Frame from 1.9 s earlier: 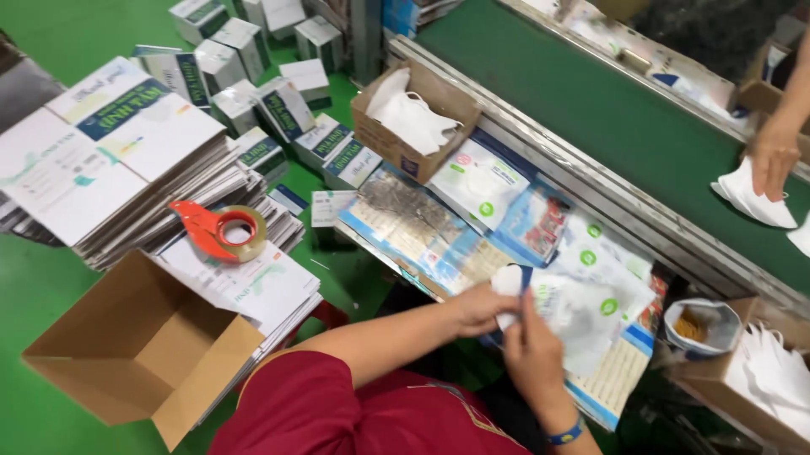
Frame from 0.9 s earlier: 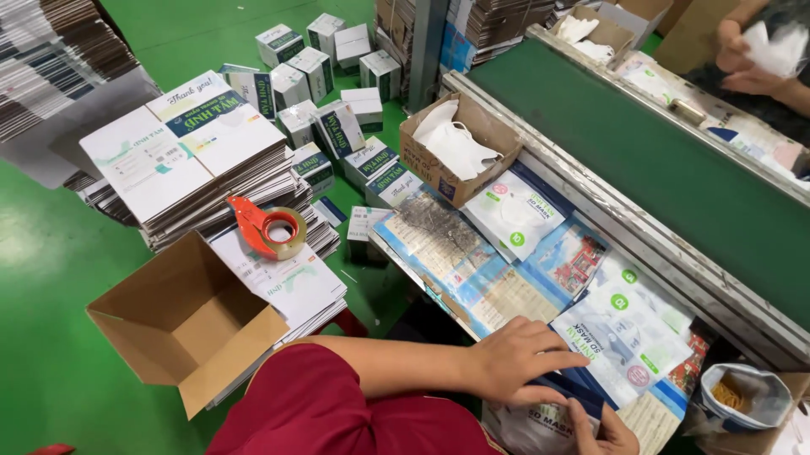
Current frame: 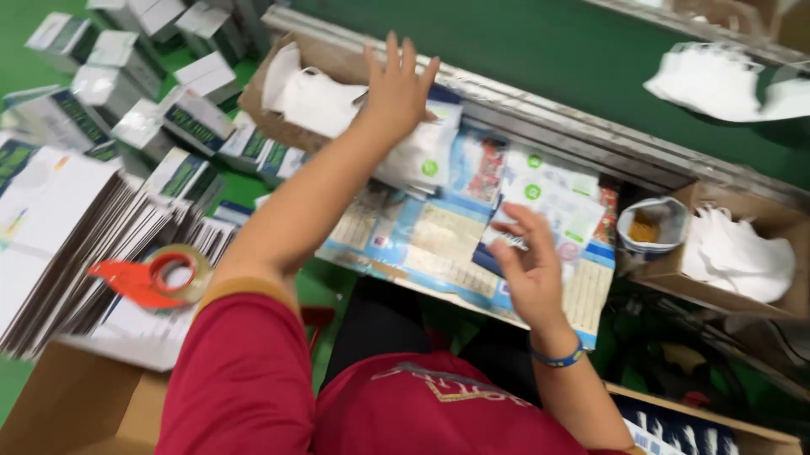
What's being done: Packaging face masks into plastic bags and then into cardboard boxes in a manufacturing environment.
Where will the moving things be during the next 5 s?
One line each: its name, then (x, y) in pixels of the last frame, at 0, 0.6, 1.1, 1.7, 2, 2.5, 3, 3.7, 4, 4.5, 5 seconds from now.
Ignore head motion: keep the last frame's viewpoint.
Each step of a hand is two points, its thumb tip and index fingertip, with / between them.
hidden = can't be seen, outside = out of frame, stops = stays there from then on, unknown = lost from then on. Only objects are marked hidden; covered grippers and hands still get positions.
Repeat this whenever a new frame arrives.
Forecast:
white and blue plastic mask bag: (415, 142) (417, 82) (457, 106) stops
stack of white masks: (706, 83) outside outside (524, 243) (477, 252) (479, 264) (414, 247) (493, 207) (546, 286) (540, 307) (535, 220)
white and blue plastic mask bag: (542, 234) (542, 234) (542, 234) (542, 234) (542, 234) (542, 234) (542, 234) (542, 234) (571, 194) (576, 195) (599, 197)
left hand: (438, 128)/(440, 93) (465, 103)/(473, 63) (627, 12)/outside (459, 245)/(462, 180) (439, 237)/(440, 212) (434, 233)/(439, 228) (394, 220)/(397, 210) (445, 219)/(440, 210) (520, 289)/(536, 246) (515, 310)/(519, 296) (510, 227)/(522, 212)
right hand: (503, 243)/(512, 209) (676, 17)/(721, 3) (639, 27)/(648, 13) (473, 247)/(478, 223) (465, 240)/(493, 204) (440, 255)/(446, 241) (438, 250)/(440, 239) (584, 233)/(586, 220) (554, 246)/(557, 239) (556, 225)/(548, 211) (566, 226)/(557, 214)

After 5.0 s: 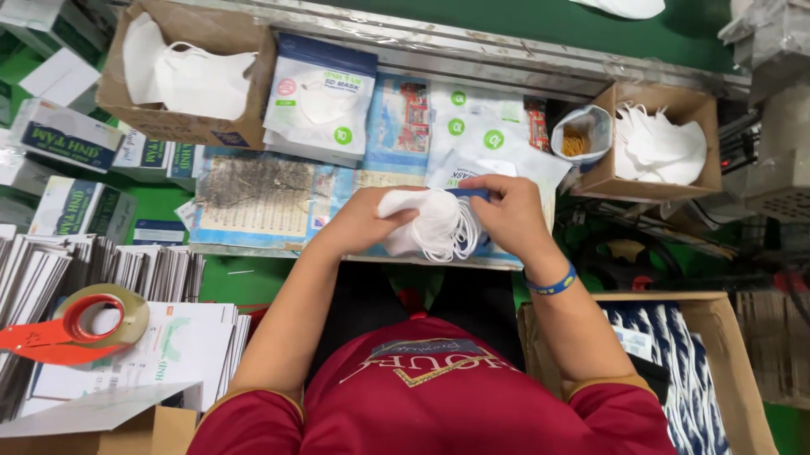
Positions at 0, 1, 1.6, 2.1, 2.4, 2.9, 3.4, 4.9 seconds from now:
white and blue plastic mask bag: (497, 171) (440, 255) (464, 297) (460, 289) (449, 269) (319, 52) (327, 116) (327, 116)
stack of white masks: hidden outside outside outside outside outside outside (402, 231)
left hand: (417, 217)/(427, 195) (452, 230)/(468, 232) (455, 286)/(453, 257) (439, 274)/(433, 264) (413, 242)/(401, 231) (318, 87)/(261, 6) (384, 127)/(384, 95) (397, 239)/(390, 198)
right hand: (475, 200)/(464, 188) (439, 269)/(436, 237) (480, 268)/(477, 245) (486, 260)/(481, 253) (512, 234)/(510, 235) (451, 155)/(466, 106) outside (413, 237)/(427, 218)

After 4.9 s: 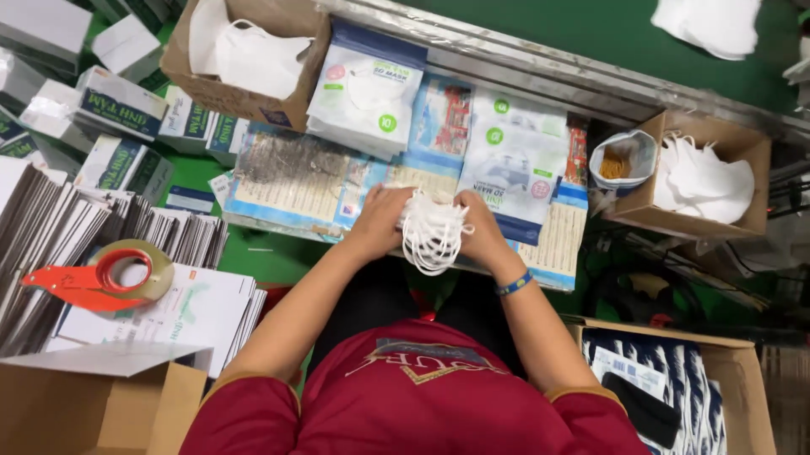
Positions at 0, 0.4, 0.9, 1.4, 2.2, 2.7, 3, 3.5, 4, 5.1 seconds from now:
stack of white masks: (432, 227) (457, 241) (451, 265) (482, 310) (455, 245) hidden hidden hidden hidden hidden
white and blue plastic mask bag: (510, 179) (510, 179) (504, 184) (514, 196) (523, 237) (486, 291) (475, 355) (481, 315) (390, 182) (375, 66)
stack of filled mask bags: (364, 95) (364, 95) (364, 95) (364, 95) (364, 95) (364, 95) (364, 95) (364, 95) (364, 95) (382, 77)
left hand: (417, 236)/(416, 194) (432, 259)/(439, 228) (427, 256)/(429, 225) (479, 304)/(483, 283) (451, 243)/(454, 229) (472, 306)/(488, 310) (464, 361)/(475, 362) (464, 287)/(463, 279) (367, 139)/(356, 133) (373, 68)/(341, 3)
right hand: (433, 235)/(450, 218) (438, 274)/(441, 243) (507, 239)/(504, 224) (503, 224)/(492, 213) (476, 253)/(482, 217) (477, 323)/(460, 293) (476, 376)/(468, 349) (500, 289)/(493, 281) (455, 140)/(449, 145) (411, 29)/(425, 38)

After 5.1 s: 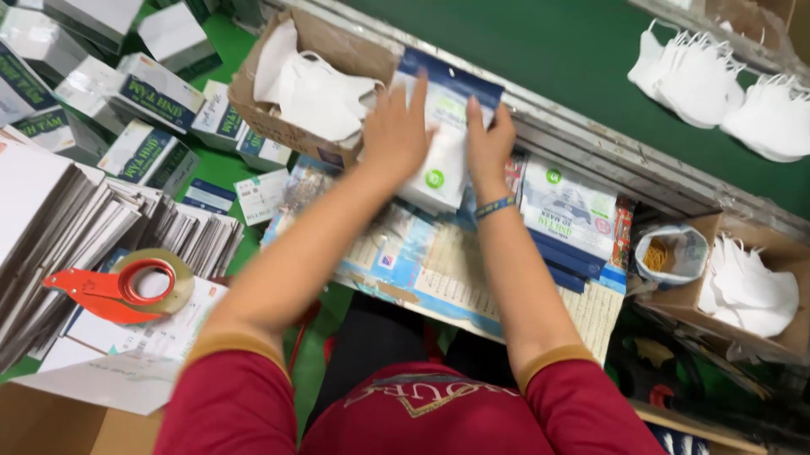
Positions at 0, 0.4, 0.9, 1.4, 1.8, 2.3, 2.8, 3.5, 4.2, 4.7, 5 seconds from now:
white and blue plastic mask bag: (440, 131) (443, 150) hidden hidden hidden hidden hidden hidden hidden hidden hidden
stack of filled mask bags: (438, 136) (441, 152) (447, 215) (322, 337) outside (100, 431) (113, 413) (84, 413) (93, 403) stops
left hand: (436, 131)/(420, 72) (430, 166)/(402, 122) (416, 280)/(399, 189) (260, 412)/(262, 356) outside (79, 391)/(56, 364) (103, 384)/(90, 362) outside (117, 422)/(41, 424) (113, 334)/(73, 322) (492, 134)/(501, 90)
right hand: (476, 101)/(486, 109) (454, 149)/(448, 149) (451, 272)/(455, 240) outside/(389, 383) (401, 447)/(378, 416) (410, 438)/(391, 406) (415, 445)/(395, 411) (414, 447)/(394, 416) (472, 435)/(454, 402) (546, 321)/(536, 285) (694, 56)/(712, 41)

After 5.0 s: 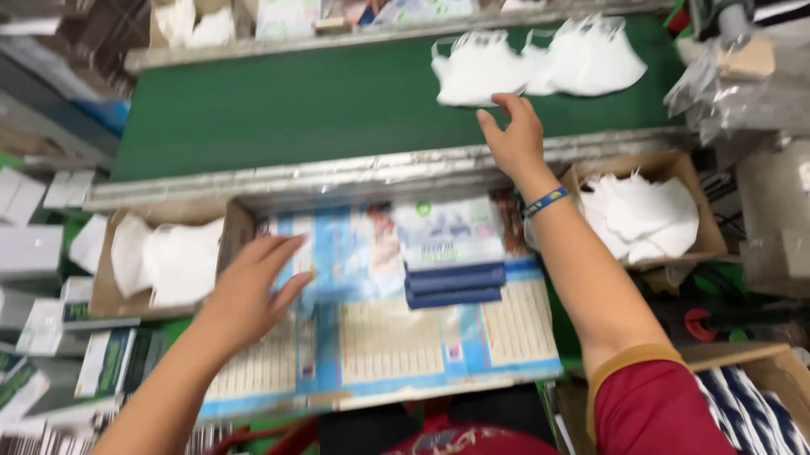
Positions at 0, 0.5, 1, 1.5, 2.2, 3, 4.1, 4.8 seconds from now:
stack of white masks: (478, 72) (455, 86) (431, 272) (411, 388) (421, 387) outside (456, 407) (401, 379)
white and blue plastic mask bag: (452, 243) (452, 243) (452, 243) (452, 243) (452, 243) (452, 243) (463, 303) (465, 360)
left hand: (309, 278)/(302, 238) (454, 96)/(424, 67) (402, 298)/(392, 235) (404, 369)/(396, 340) (410, 385)/(405, 349) outside/(402, 435) (442, 404)/(447, 384) (423, 363)/(427, 346)
right hand: (472, 125)/(482, 107) (465, 136)/(479, 112) (452, 324)/(427, 282) (433, 376)/(424, 346) (433, 374)/(425, 340) (464, 353)/(456, 336) (466, 331)/(454, 328) (430, 393)/(425, 356)

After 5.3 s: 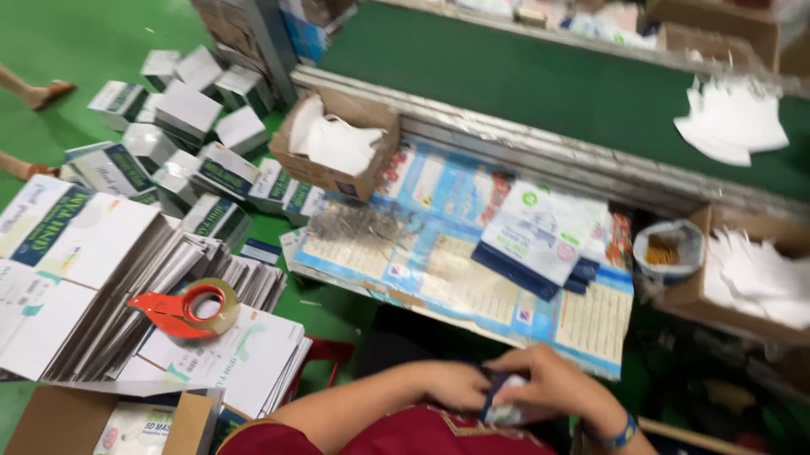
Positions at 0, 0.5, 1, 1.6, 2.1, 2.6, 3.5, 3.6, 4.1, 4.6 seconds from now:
white and blue plastic mask bag: (504, 397) (518, 362) (426, 208) (457, 193) stops
stack of white masks: (732, 121) (732, 121) (732, 121) (711, 45) (700, 39) (680, 52) (544, 271) (535, 259) (528, 273) (574, 293)
left hand: (493, 408)/(493, 404) (497, 333)/(499, 323) (441, 195)/(450, 149) (481, 287)/(478, 266) (597, 117)/(590, 76) (618, 81)/(609, 44) (511, 304)/(510, 261) (503, 303)/(504, 267) (507, 295)/(508, 278) (498, 334)/(513, 322)
right hand: (497, 398)/(490, 355) (536, 335)/(537, 331) (526, 252)/(528, 228) (688, 72)/(719, 64) (641, 82)/(672, 71) (654, 68)/(668, 57) (526, 304)/(529, 271) (531, 302)/(530, 267) (518, 302)/(515, 277) (561, 302)/(558, 293)

